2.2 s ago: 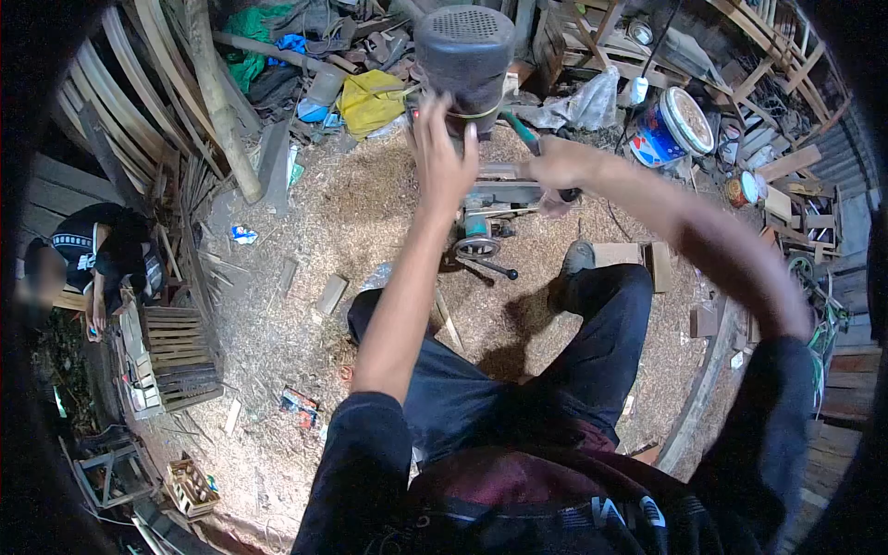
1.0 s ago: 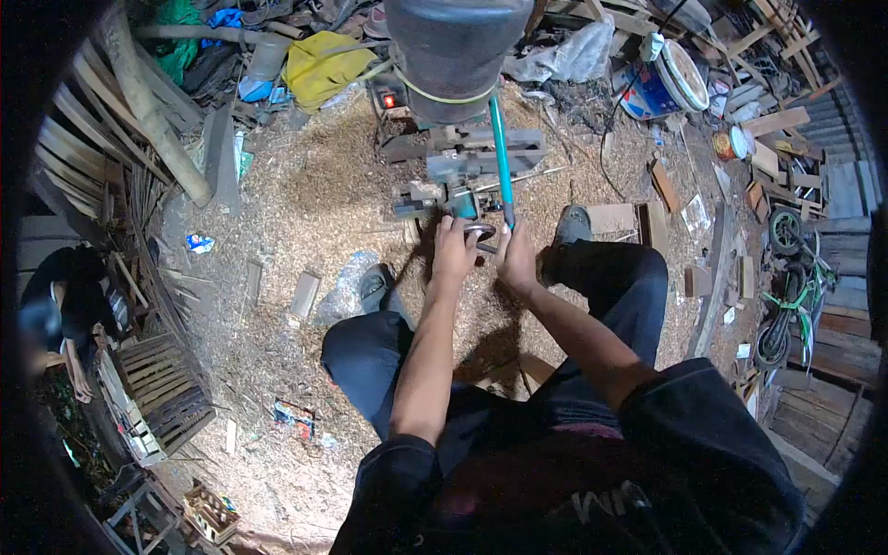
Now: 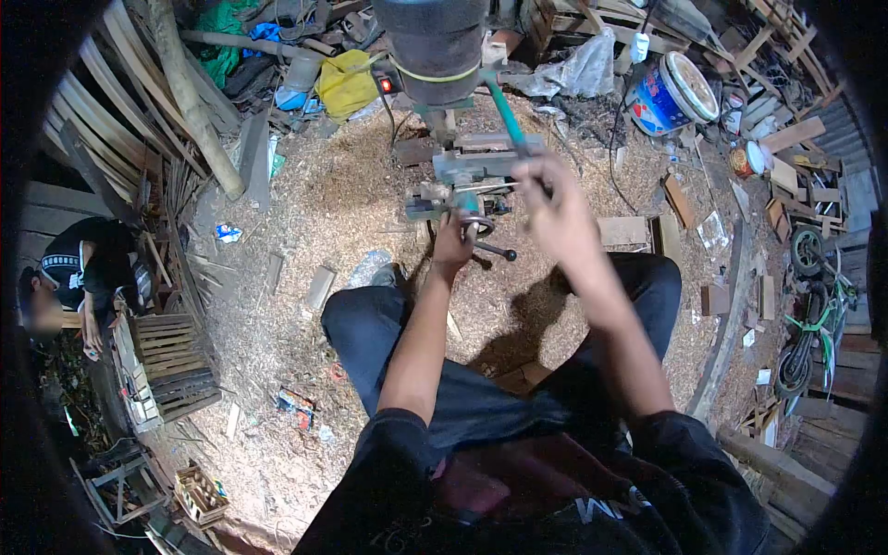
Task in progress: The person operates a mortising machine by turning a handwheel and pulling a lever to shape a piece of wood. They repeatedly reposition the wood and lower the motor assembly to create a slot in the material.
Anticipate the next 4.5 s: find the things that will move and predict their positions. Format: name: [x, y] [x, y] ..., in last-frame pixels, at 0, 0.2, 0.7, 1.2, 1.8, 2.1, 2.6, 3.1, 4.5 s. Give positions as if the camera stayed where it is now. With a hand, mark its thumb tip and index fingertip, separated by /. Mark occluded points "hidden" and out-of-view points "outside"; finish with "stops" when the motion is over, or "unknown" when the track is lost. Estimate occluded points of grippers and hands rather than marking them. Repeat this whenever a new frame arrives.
teal feed lever with black grip: [509, 122] [510, 18] [494, 16] [494, 16] [494, 16] [494, 16] [494, 16] outside [507, 139]
gray mortiser motor head: [434, 42] [438, 36] [435, 23] [435, 23] [435, 23] [435, 23] [435, 23] outside [433, 35]
metal handwheel: [473, 225] [474, 228] [473, 228] [467, 225] [449, 231] stops
crank handle with black ball knob: [495, 250] [495, 250] [495, 250] [475, 245] [434, 250] [435, 250] [432, 259] [432, 259] hidden
slotted wooden workpiece: [481, 140] [481, 140] [481, 140] [481, 140] [466, 145] stops
left hand: [473, 227]/[466, 210] [472, 234]/[464, 210] [466, 228]/[460, 213] [456, 226]/[453, 215] [436, 259]/[429, 247] [433, 255]/[427, 246] [408, 45]/[361, 18] outside [455, 223]/[447, 217]
right hand: [524, 183]/[523, 166] outside [530, 247]/[534, 262] [486, 238]/[481, 243] [485, 229]/[477, 234] [489, 221]/[484, 231] outside outside [513, 207]/[527, 192]

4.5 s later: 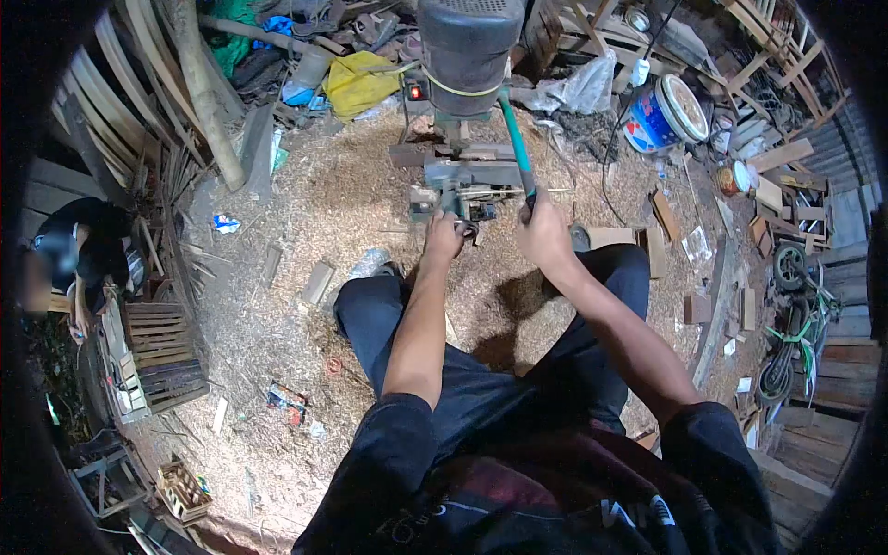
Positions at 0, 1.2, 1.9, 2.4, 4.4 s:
teal feed lever with black grip: [519, 150] [499, 163] [536, 41] [517, 33] hidden
gray mortiser motor head: [468, 50] [447, 71] [469, 47] [461, 41] hidden
crank handle with black ball knob: hidden hidden [438, 256] [431, 252] [460, 252]
left hand: [461, 225]/[454, 219] [460, 228]/[456, 217] [434, 259]/[428, 255] [426, 256]/[424, 254] unknown
right hand: [524, 211]/[537, 199] [495, 225]/[509, 209] [598, 17]/[586, 6] [493, 201]/[495, 195] unknown

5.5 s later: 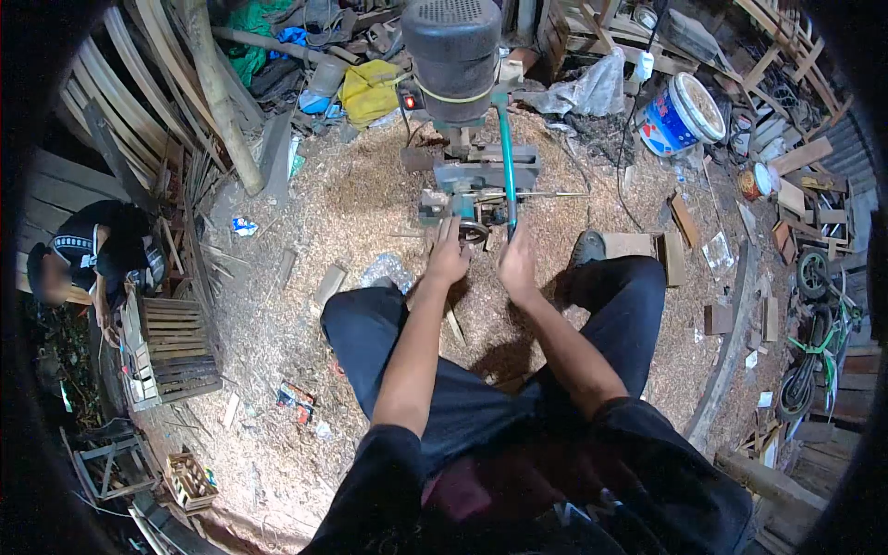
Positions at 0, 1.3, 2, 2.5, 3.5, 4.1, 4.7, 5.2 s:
teal feed lever with black grip: [508, 164] [505, 167] [520, 36] [518, 35] [511, 162] [505, 166] [512, 104] [519, 36]
gray mortiser motor head: [454, 58] [444, 65] [450, 36] [446, 46] [450, 52] [438, 62] [442, 55] [447, 45]
right hand: [505, 241]/[526, 213] [504, 238]/[519, 222] outside outside [514, 267]/[514, 260] [501, 269]/[505, 256] unknown

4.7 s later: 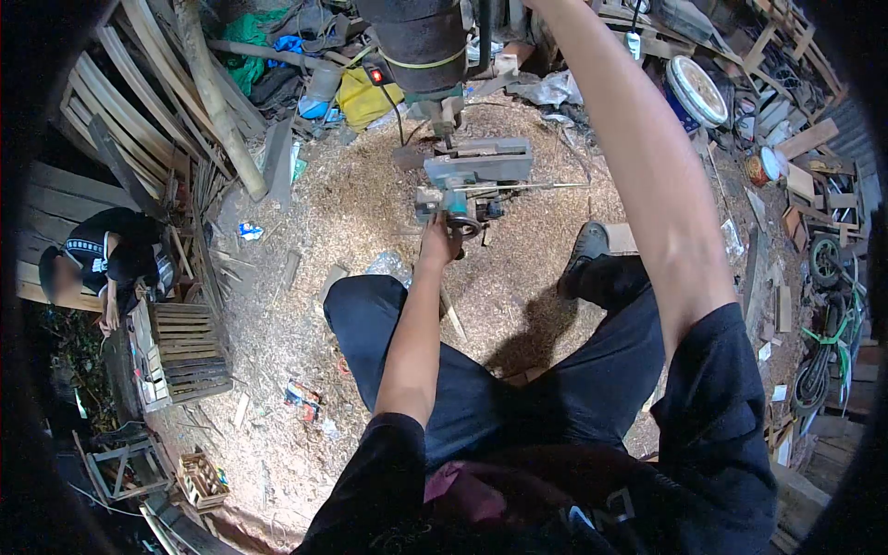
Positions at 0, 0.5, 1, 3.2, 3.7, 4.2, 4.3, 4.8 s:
teal feed lever with black grip: [489, 104] [481, 24] [482, 128] [480, 27] [481, 17] [481, 8] [481, 5] outside
gray mortiser motor head: [423, 53] [420, 42] [430, 50] [429, 43] [429, 40] [422, 27] [420, 23] [425, 8]

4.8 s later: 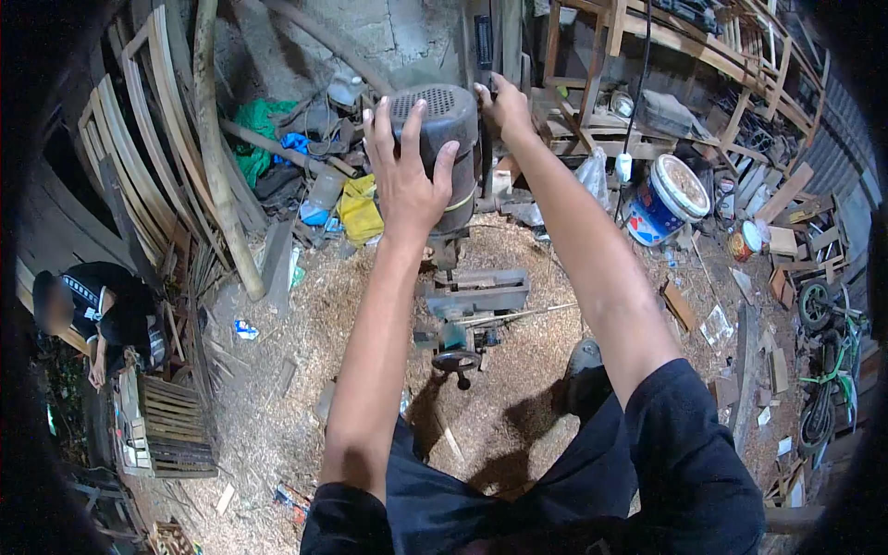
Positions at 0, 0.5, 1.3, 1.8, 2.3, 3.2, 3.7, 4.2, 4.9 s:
teal feed lever with black grip: [486, 118] [484, 152] [481, 156] [484, 146] [482, 193] [485, 212] [482, 186] stops
gray mortiser motor head: [437, 153] [427, 164] [430, 171] [436, 171] [422, 199] [426, 202] [430, 186] stops
crank handle with black ball knob: [462, 380] [462, 380] [462, 380] [474, 379] [474, 383] [474, 383] hidden hidden [432, 380]
left hand: [451, 144]/[420, 103] [425, 324]/[413, 320] [466, 380]/[463, 375] [470, 386]/[467, 383] [458, 367]/[454, 363] [450, 368]/[439, 355] [480, 385]/[458, 344] [456, 386]/[457, 347] [427, 392]/[416, 379]
right hand: [479, 86]/[491, 75] [480, 90]/[499, 79] [487, 82]/[513, 67] [459, 65]/[485, 57] [514, 62]/[494, 99] [503, 64]/[509, 51] [504, 147]/[509, 156] [516, 295]/[520, 291] [499, 332]/[507, 327]

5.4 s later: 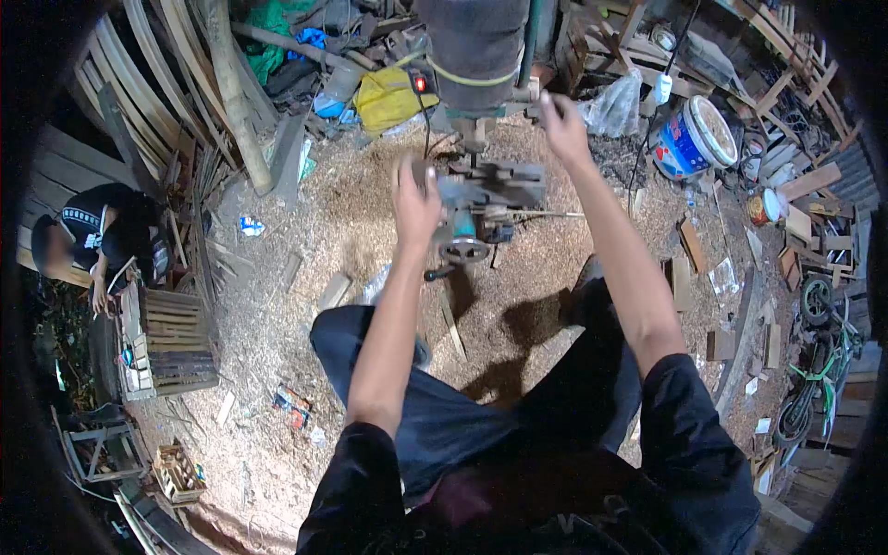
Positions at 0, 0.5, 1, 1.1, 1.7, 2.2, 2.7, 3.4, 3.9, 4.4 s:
teal feed lever with black grip: [531, 39] outside [558, 161] [551, 152] [527, 168] [520, 185] [519, 183] [538, 38] stops
gray mortiser motor head: [473, 49] [480, 31] [476, 51] [474, 55] [475, 69] [476, 89] [473, 76] [475, 54] stops
left hand: [433, 173]/[410, 153] [492, 9]/outside [467, 152]/[447, 115] [461, 196]/[448, 168] [469, 247]/[466, 239] [471, 247]/[469, 238] [466, 248]/[461, 237] [435, 277]/[434, 276] [430, 261]/[424, 264] [419, 165]/[415, 154]
right hand: [541, 97]/[545, 99] outside [591, 159]/[562, 192] [560, 138]/[552, 178] [527, 241]/[541, 228] [511, 251]/[525, 237] [510, 252]/[524, 235] [552, 57]/[570, 40] [545, 45]/[563, 37] outside

